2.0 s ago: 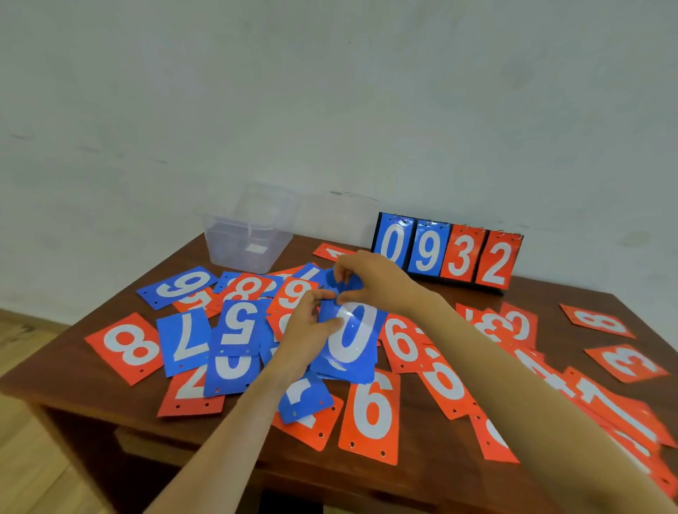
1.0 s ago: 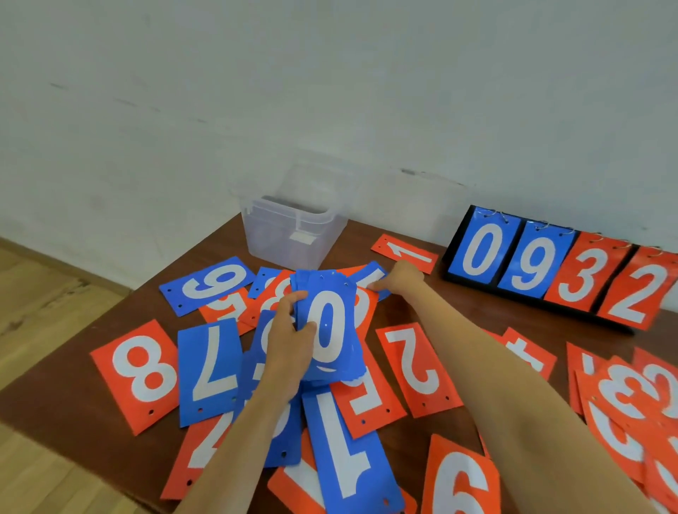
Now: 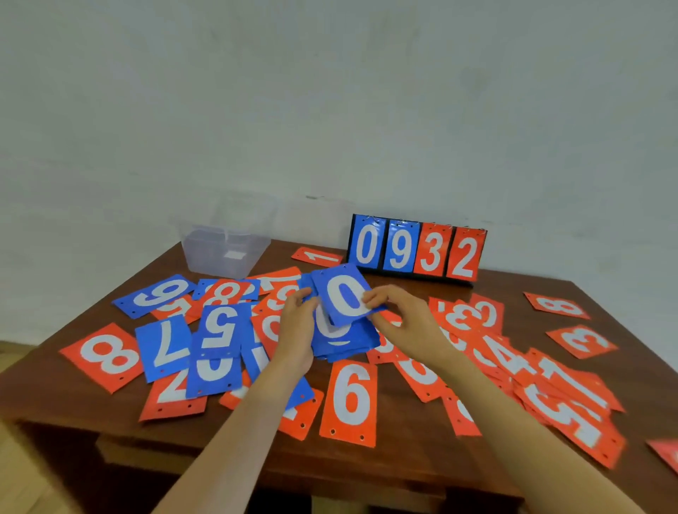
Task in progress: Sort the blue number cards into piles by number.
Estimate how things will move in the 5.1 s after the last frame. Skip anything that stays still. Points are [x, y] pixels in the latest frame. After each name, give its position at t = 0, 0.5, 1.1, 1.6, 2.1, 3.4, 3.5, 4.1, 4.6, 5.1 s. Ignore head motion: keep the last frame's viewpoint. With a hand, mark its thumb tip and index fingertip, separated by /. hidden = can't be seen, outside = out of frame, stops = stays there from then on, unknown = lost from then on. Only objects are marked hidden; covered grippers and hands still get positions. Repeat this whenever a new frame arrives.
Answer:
stack of blue number cards: [339, 329] [353, 326] [409, 357] [418, 372] [415, 371] [352, 353] [349, 357] [359, 340] [337, 335] [310, 337]
blue 1/2 card: [278, 376] [278, 376] [278, 376] [278, 376] [278, 376] [277, 375] [274, 374] [322, 333] [330, 335] hidden
left hand: [317, 297]/[312, 285] [345, 319]/[319, 290] [396, 354]/[389, 322] [411, 364]/[405, 319] [412, 338]/[408, 314] [293, 406]/[283, 380] [292, 396]/[285, 384] [315, 304]/[315, 284] [320, 306]/[311, 281] [231, 346]/[194, 324]
right hand: [373, 312]/[368, 304] [365, 312]/[381, 286] [418, 345]/[435, 306] [421, 371]/[432, 328] [425, 364]/[425, 331] [357, 353]/[364, 332] [356, 354]/[364, 333] [364, 333]/[370, 303] [341, 327]/[351, 310] [325, 331]/[323, 308]

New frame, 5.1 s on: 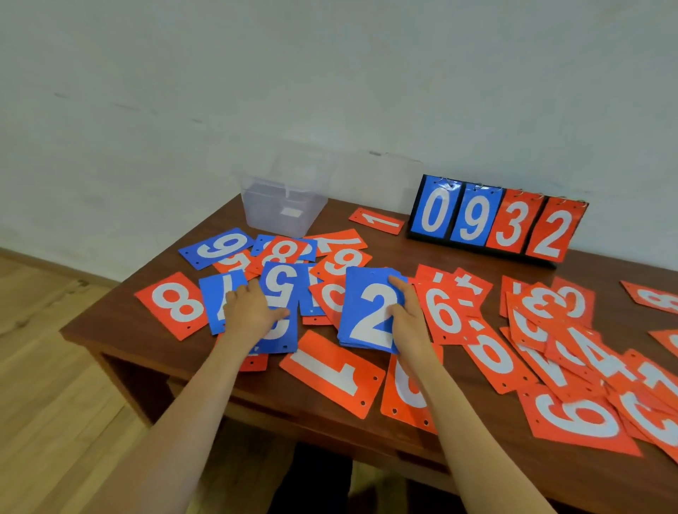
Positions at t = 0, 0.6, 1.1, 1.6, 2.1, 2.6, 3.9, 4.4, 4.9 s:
stack of blue number cards: [372, 308] [377, 315] [427, 313] [381, 318] [377, 322] [382, 326] [376, 316] [381, 318] [399, 312]
blue 5/6 card: [279, 287] [307, 260] [379, 320] [377, 325] hidden hidden hidden hidden hidden
blue 0/1 card: [275, 327] [275, 327] [275, 327] [275, 327] [274, 318] [346, 269] [378, 319] hidden hidden
blue 7/8 card: [221, 298] [221, 298] [221, 298] [221, 298] [221, 298] [221, 298] [258, 295] [280, 291] [319, 294]
left hand: [289, 308]/[254, 282] [284, 259]/[282, 254] [358, 283]/[359, 271] [321, 296]/[303, 268] [281, 326]/[248, 289] [323, 261]/[327, 252] [271, 317]/[263, 295] [286, 303]/[276, 300] [294, 254]/[310, 252]
right hand: [390, 304]/[389, 280] [383, 308]/[392, 287] [431, 303]/[435, 284] [380, 311]/[402, 279] [379, 312]/[400, 283] [386, 316]/[405, 288] [384, 305]/[398, 278] [388, 307]/[403, 280] [407, 301]/[422, 275]

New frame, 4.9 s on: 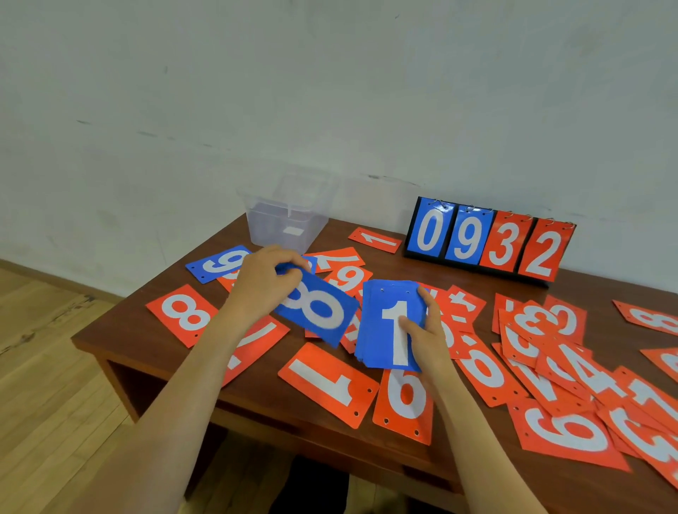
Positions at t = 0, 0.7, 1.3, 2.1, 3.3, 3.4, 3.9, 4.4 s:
stack of blue number cards: [392, 324] [375, 327] [390, 333] [402, 335] [422, 340] [419, 339] [411, 330] [355, 296]
blue 7/8 card: [316, 305] [374, 326] hidden hidden hidden hidden hidden hidden
blue 1/0 card: [311, 306] [311, 306] [317, 303] [323, 298] [353, 284] [359, 283] [376, 320] [352, 291]
red 5 card: [334, 317] [334, 317] [334, 317] [341, 308] [381, 316] stops
left hand: [293, 267]/[307, 266] [327, 293]/[312, 264] [328, 307]/[303, 293] [332, 301]/[315, 295] [330, 281]/[324, 274] [326, 277]/[323, 273] [348, 273]/[355, 273] [324, 269]/[318, 248]
right hand: [400, 314]/[414, 289] [381, 317]/[395, 292] [397, 323]/[410, 299] [410, 325]/[423, 302] [432, 330]/[446, 310] [428, 328]/[443, 308] [416, 319]/[424, 301] [361, 287]/[375, 267]

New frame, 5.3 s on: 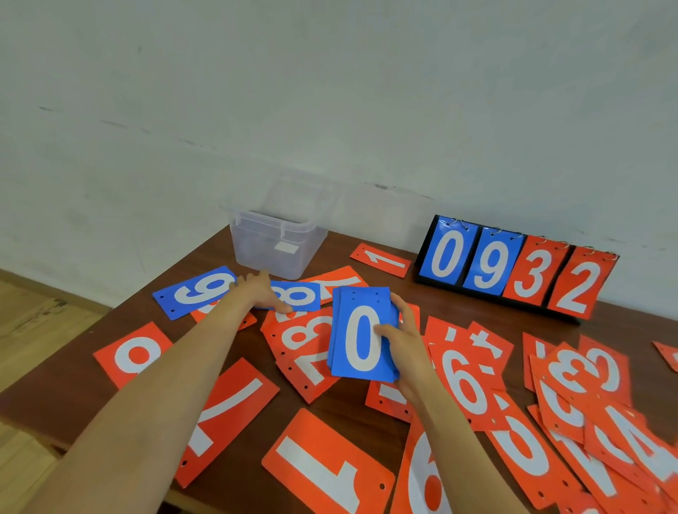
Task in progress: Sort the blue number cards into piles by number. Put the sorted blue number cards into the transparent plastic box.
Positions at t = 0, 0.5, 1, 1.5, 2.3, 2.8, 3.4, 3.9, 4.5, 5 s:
stack of blue number cards: [363, 334] [372, 344] [398, 362] [358, 369] [316, 339] [352, 358] [504, 433] outside outside outside
blue 8 card: [292, 296] [298, 295] [330, 306] [357, 362] hidden hidden hidden hidden hidden hidden
blue 6/5 card: [196, 293] [196, 293] [196, 293] [196, 293] [212, 280] [303, 282] [487, 418] hidden hidden hidden
left hand: [286, 311]/[263, 281] [273, 272]/[268, 256] [306, 251]/[308, 239] [342, 296]/[346, 280] [228, 285]/[213, 280] [272, 272]/[277, 262] [461, 402]/[463, 363] [531, 470]/[504, 406] [557, 486]/[570, 422] [505, 478]/[505, 410]
right hand: [371, 323]/[385, 299] [379, 331]/[392, 306] [405, 343]/[423, 312] [360, 345]/[378, 314] [329, 326]/[338, 305] [364, 340]/[374, 317] [494, 387]/[509, 361] [560, 472]/[634, 420] [563, 488]/[629, 448] [545, 481]/[521, 417]

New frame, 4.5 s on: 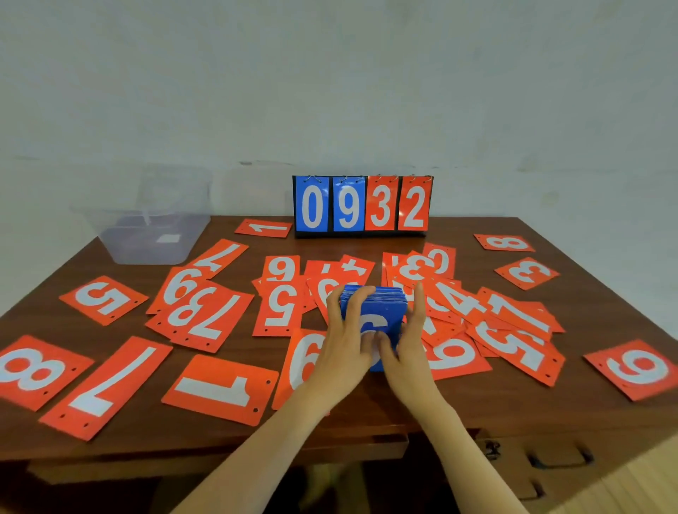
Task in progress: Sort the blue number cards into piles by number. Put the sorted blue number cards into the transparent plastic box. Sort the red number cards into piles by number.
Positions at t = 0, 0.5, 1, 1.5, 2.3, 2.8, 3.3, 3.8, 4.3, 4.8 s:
stack of blue number cards: [373, 323] [363, 340] [367, 337] [271, 258] [248, 246] [238, 256] [243, 255] stops
red 7/8 card: [217, 258] [217, 258] [217, 258] [217, 258] [220, 213] [206, 209] [203, 235] [213, 221] [214, 208] [245, 213]
red 1 card: [264, 228] [264, 228] [264, 228] [264, 228] [264, 228] [264, 228] [258, 225] [272, 231] [255, 205] [276, 194]
left hand: [375, 328]/[370, 284] [351, 341]/[342, 296] [344, 341]/[348, 304] [248, 254]/[252, 227] [198, 220]/[200, 209] [193, 210]/[191, 203] [193, 229]/[178, 213] [214, 236]/[205, 210] [204, 226]/[209, 204] [230, 218]/[228, 214]
right hand: [379, 328]/[402, 286] [377, 333]/[355, 297] [376, 334]/[371, 309] [280, 256]/[274, 228] [256, 245]/[266, 230] [248, 254]/[262, 238] [262, 233]/[264, 231] [259, 226]/[269, 220] [263, 200]/[263, 195] [297, 199]/[288, 188]

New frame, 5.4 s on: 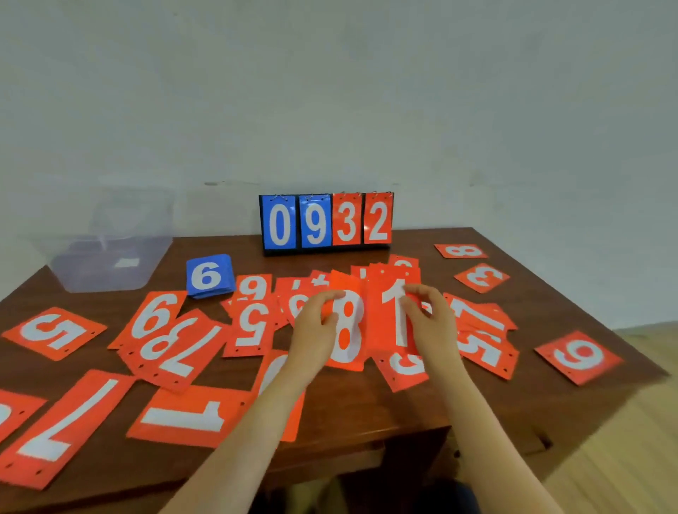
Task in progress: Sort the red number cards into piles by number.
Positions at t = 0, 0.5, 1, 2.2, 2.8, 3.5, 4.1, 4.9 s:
red 7/8 card: [345, 321] [387, 357] hidden hidden hidden hidden hidden hidden
red 1 card: [393, 311] [408, 355] [378, 345] hidden hidden hidden hidden hidden
red 4/3 card: [425, 307] [425, 307] [416, 308] [399, 331] [387, 350] hidden hidden hidden
red 5 card: [483, 351] [483, 351] [483, 351] [483, 351] [466, 341] [408, 346] [384, 353] [391, 355]
left hand: [333, 312]/[347, 292] [389, 342]/[387, 319] [359, 334]/[368, 323] [397, 323]/[395, 310] [386, 343]/[393, 329] [383, 324]/[389, 315] [382, 338]/[383, 327] [396, 345]/[394, 326]
right hand: [407, 295]/[404, 285] [410, 341]/[412, 330] [420, 322]/[434, 298] [422, 345]/[435, 338] [472, 352]/[476, 341] [446, 339]/[431, 329] [462, 358]/[467, 341] [505, 367]/[498, 349]

